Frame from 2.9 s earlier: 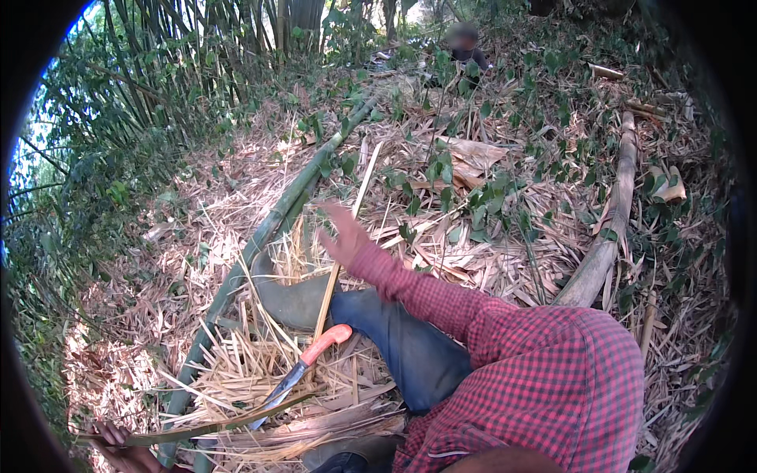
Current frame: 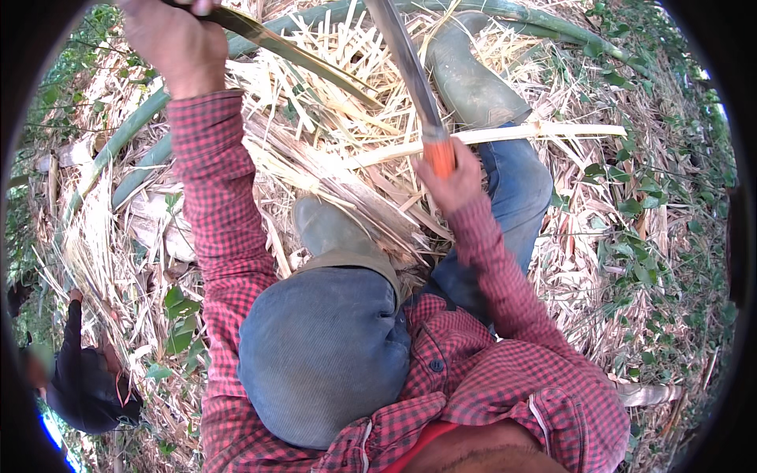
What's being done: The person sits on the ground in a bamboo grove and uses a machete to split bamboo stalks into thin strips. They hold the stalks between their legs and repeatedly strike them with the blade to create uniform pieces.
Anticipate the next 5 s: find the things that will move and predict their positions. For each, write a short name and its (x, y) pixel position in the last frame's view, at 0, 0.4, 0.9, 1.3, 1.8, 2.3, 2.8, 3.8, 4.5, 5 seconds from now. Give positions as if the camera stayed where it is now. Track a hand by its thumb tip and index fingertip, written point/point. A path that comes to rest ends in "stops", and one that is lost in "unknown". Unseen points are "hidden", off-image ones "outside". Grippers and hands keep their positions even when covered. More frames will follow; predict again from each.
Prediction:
machete with orange handle: (421, 95) (345, 30) (360, 18) (366, 23) (435, 1) (526, 7) (498, 104) (473, 93) (495, 37) outside
green-backed bamboo strip: (266, 40) (226, 21) (309, 18) (318, 18) (335, 7) (331, 52) (330, 92) (95, 133) (195, 3) outside
right hand: (412, 162)/(429, 135) (343, 100)/(362, 71) (339, 76)/(349, 63) (356, 74)/(368, 67) (430, 43)/(445, 36) (530, 51)/(538, 45) (504, 149)/(522, 135) (476, 127)/(492, 101) (495, 87)/(513, 63) (571, 34)/(575, 4)

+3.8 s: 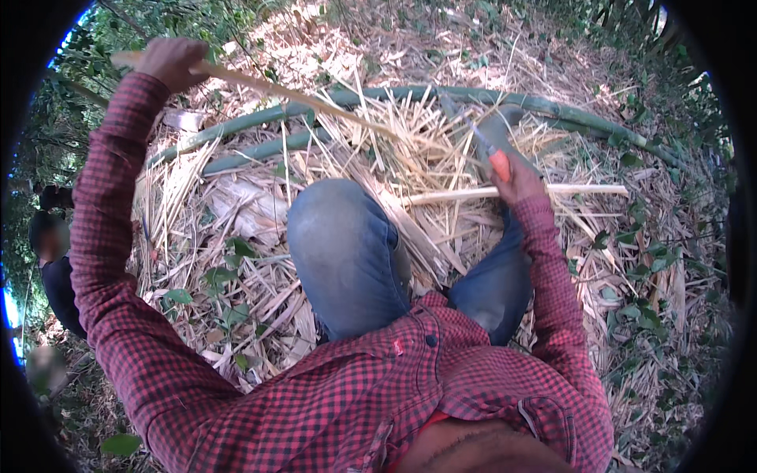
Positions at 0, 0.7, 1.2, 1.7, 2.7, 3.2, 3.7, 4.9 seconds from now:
machete with orange handle: (487, 147) (505, 113) (512, 72) (422, 87) (437, 185) (454, 220) (463, 228) (478, 92)
green-backed bamboo strip: (272, 89) (367, 58) (385, 58) (372, 43) (320, 77) (273, 66) (315, 50) (423, 54)
left hand: (204, 75)/(193, 61) outside outside outside outside (152, 10)/(163, 8) outside (423, 30)/(413, 15)
right hand: (492, 174)/(505, 160) (507, 149)/(524, 137) (527, 94)/(531, 77) (438, 133)/(452, 113) (449, 221)/(456, 207) (450, 254)/(456, 245) (454, 262)/(460, 258) (473, 168)/(481, 158)

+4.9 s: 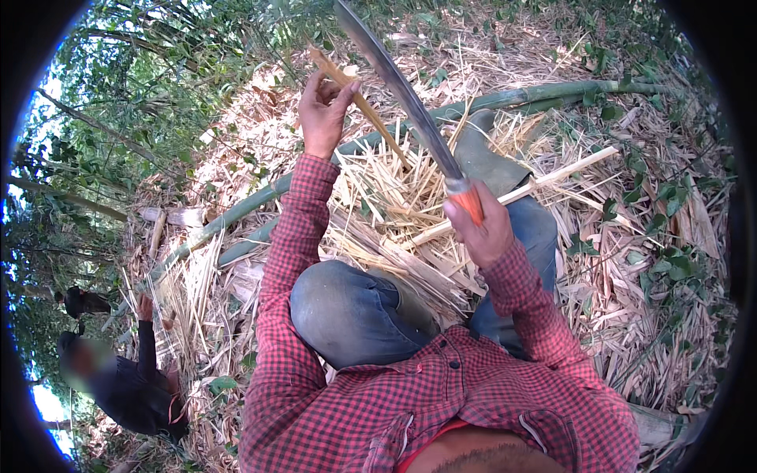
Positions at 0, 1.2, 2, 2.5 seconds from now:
machete with orange handle: (426, 128) (345, 136) (350, 150) (363, 148)
green-backed bamboo strip: (364, 108) (326, 129) (328, 140) (331, 130)
left hand: (354, 85)/(341, 72) (292, 112)/(282, 103) (239, 90)/(221, 76) (253, 85)/(239, 69)
right hand: (446, 208)/(453, 191) (373, 190)/(395, 171) (377, 202)/(396, 181) (374, 186)/(380, 187)

